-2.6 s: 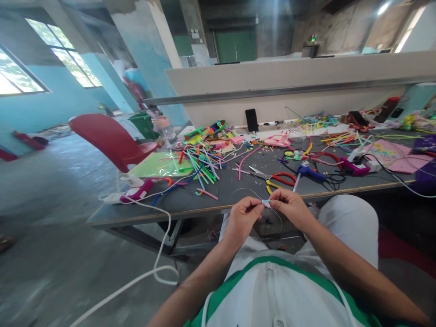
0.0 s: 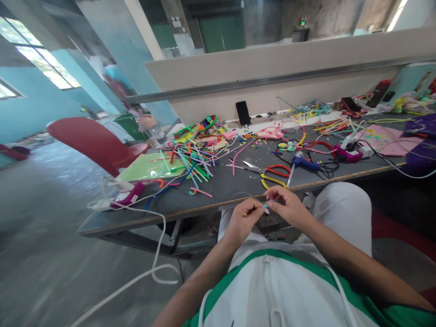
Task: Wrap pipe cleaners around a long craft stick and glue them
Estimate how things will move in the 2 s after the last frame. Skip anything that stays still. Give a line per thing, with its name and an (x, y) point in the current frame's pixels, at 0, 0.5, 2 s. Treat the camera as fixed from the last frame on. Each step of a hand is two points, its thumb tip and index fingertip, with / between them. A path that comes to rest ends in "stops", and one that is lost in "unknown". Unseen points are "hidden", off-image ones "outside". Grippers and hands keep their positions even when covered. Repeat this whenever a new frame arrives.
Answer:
light blue pipe cleaner: (266, 207) (264, 197) (283, 161)
thin silver wire: (260, 203) (256, 200) (246, 201)
left hand: (263, 208)/(263, 214) (260, 203)/(261, 209) (266, 216)/(272, 218)
right hand: (269, 202)/(268, 199) (266, 204)/(263, 203) (259, 193)/(259, 194)

